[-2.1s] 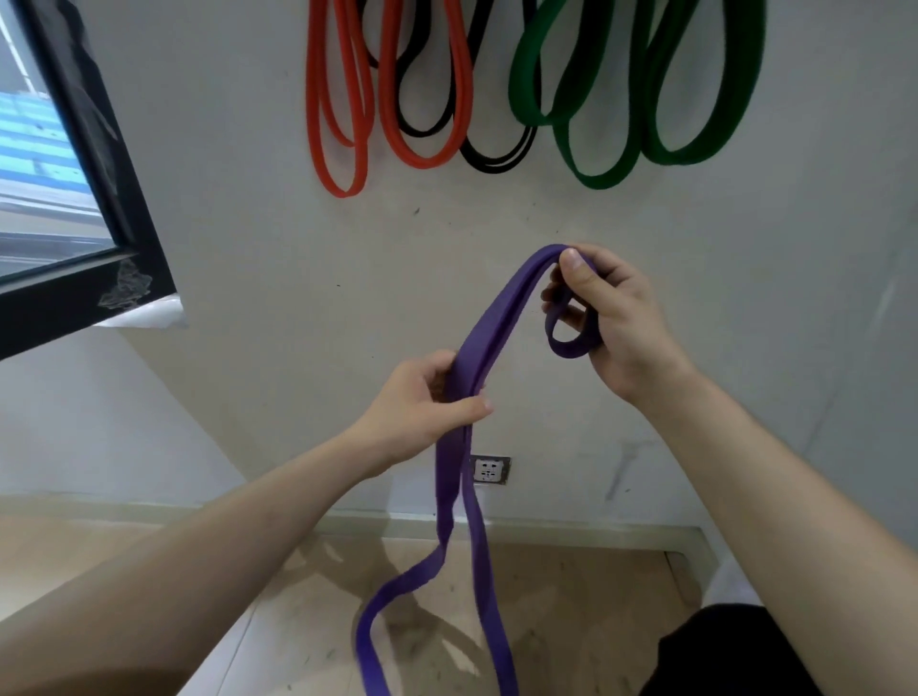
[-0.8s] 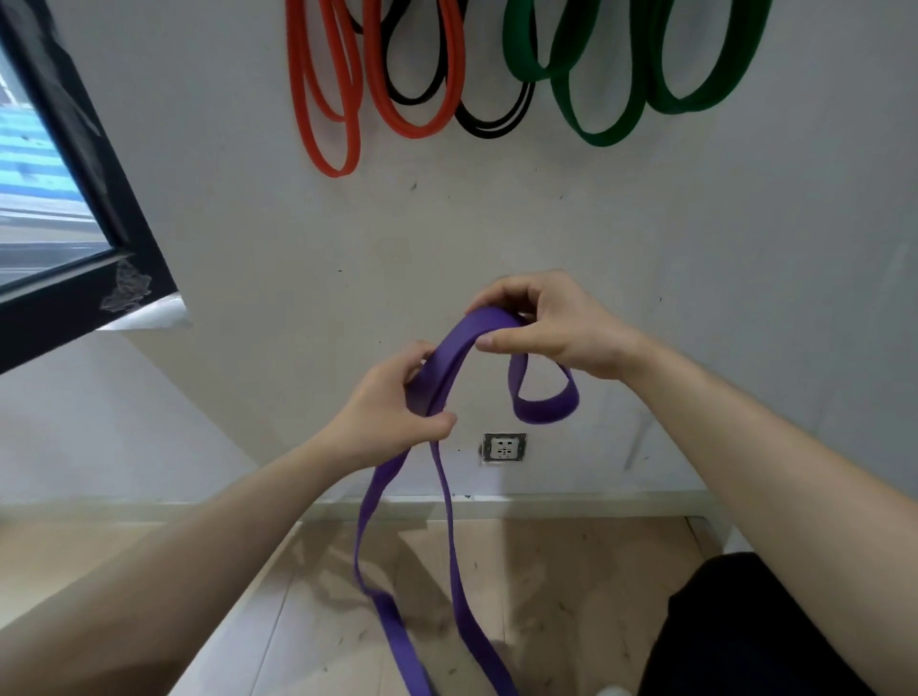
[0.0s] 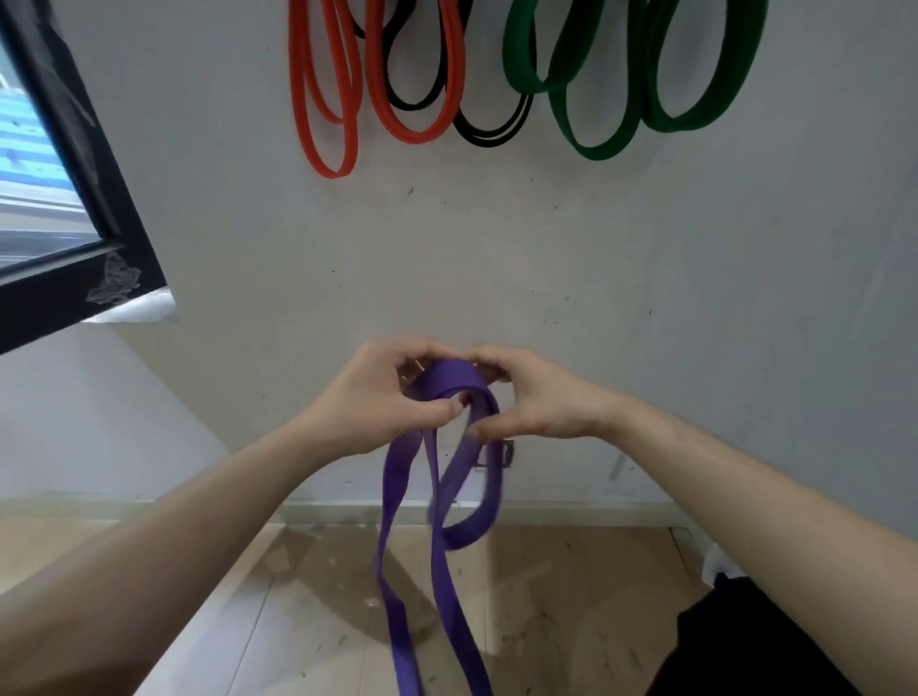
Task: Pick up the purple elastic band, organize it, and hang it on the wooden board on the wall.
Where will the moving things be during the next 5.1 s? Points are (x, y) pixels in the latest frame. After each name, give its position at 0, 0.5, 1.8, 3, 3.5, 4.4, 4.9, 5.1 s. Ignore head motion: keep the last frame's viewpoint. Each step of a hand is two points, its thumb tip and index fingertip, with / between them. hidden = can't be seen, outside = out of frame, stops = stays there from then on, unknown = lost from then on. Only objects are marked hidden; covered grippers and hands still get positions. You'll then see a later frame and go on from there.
purple elastic band: (448, 445) (408, 428) (411, 427) (473, 380) (446, 426) (440, 427) (423, 433) (415, 471)
left hand: (460, 405)/(468, 365) (431, 436)/(434, 391) (436, 358)/(441, 325) (418, 414)/(418, 390) (425, 364)/(424, 332) (424, 435)/(421, 414) (409, 355)/(407, 324) (429, 374)/(421, 335)
right hand: (468, 432)/(450, 381) (442, 398)/(434, 369) (462, 419)/(445, 371) (531, 298)/(528, 266) (497, 472)/(487, 459) (468, 309)/(468, 284) (463, 414)/(450, 385) (432, 383)/(423, 334)

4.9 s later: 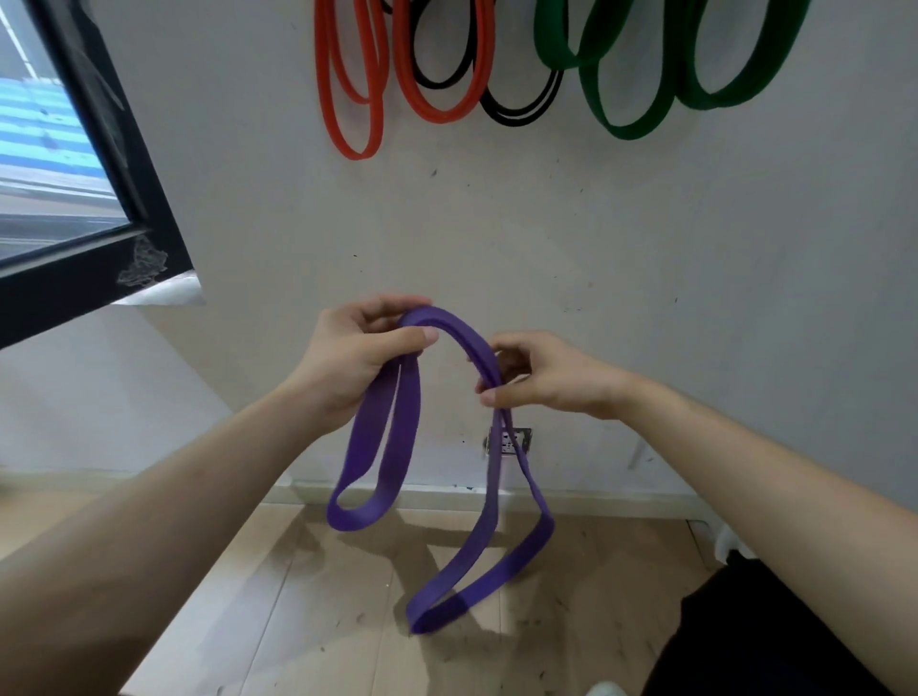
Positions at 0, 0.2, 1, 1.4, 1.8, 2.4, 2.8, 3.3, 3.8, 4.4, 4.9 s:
purple elastic band: (445, 416) (438, 453) (504, 428) (530, 421) (521, 391) (528, 390) (523, 420) (498, 471) (463, 480) (443, 401) (464, 475)
left hand: (432, 338)/(430, 307) (453, 357)/(444, 318) (436, 450)/(438, 431) (475, 447)/(480, 442) (425, 362)/(435, 360) (352, 389)/(388, 365) (383, 432)/(395, 389) (487, 421)/(482, 343) (462, 377)/(464, 362) (397, 398)/(400, 373) (447, 377)/(438, 355)
right hand: (485, 398)/(472, 369) (456, 366)/(446, 317) (525, 288)/(521, 263) (561, 269)/(560, 245) (565, 317)/(562, 293) (575, 320)/(572, 309) (555, 331)/(550, 307) (508, 379)/(496, 349) (471, 435)/(462, 403) (490, 354)/(496, 323) (455, 440)/(444, 401)

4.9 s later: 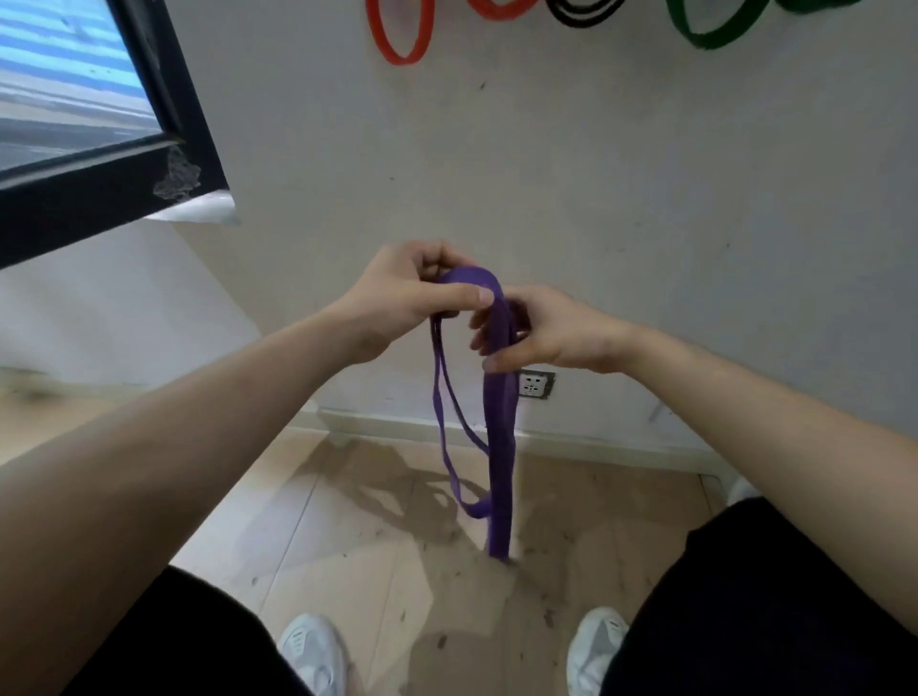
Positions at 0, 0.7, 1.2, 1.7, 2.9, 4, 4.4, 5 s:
purple elastic band: (495, 402) (444, 365) (469, 376) (460, 329) (510, 330) (492, 329) (510, 291) (496, 340)
left hand: (486, 303)/(477, 280) (446, 304)/(447, 286) (485, 309)/(485, 280) (486, 348)/(481, 318) (512, 311)/(509, 274) (517, 360)/(512, 329) (495, 291)/(487, 276) (518, 257)/(519, 256)
right hand: (488, 368)/(478, 330) (486, 267)/(469, 220) (496, 250)/(475, 219) (567, 172)/(552, 141) (519, 288)/(512, 259) (525, 242)/(517, 214) (614, 239)/(595, 226) (515, 307)/(511, 273)

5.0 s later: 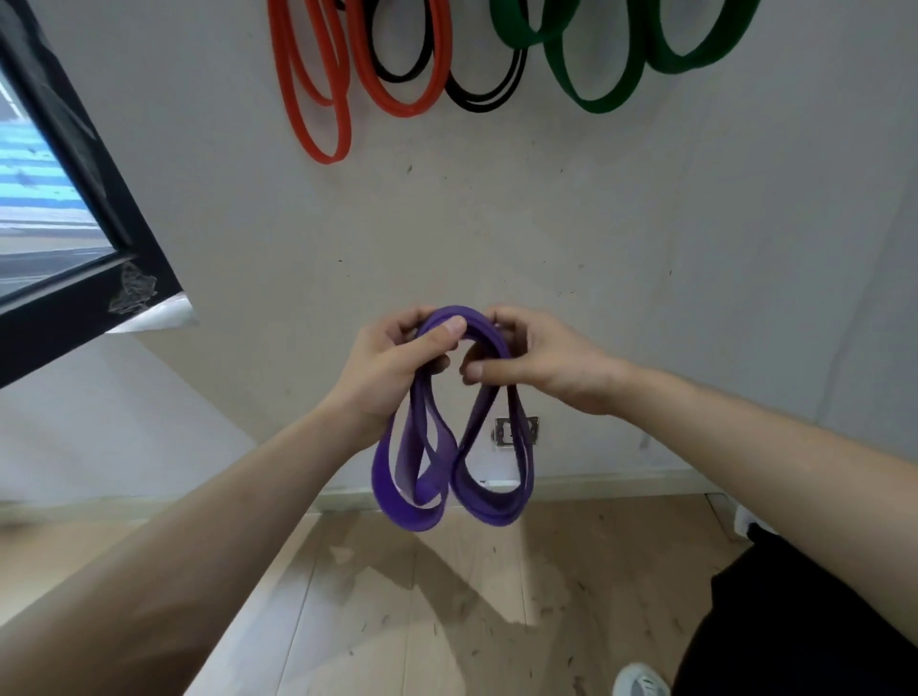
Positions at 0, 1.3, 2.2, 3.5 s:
purple elastic band: (455, 409) (680, 141) outside outside
left hand: (461, 326)/(464, 324) (629, 75)/(619, 33) outside outside
right hand: (469, 373)/(459, 340) (766, 51)/(782, 2) outside outside

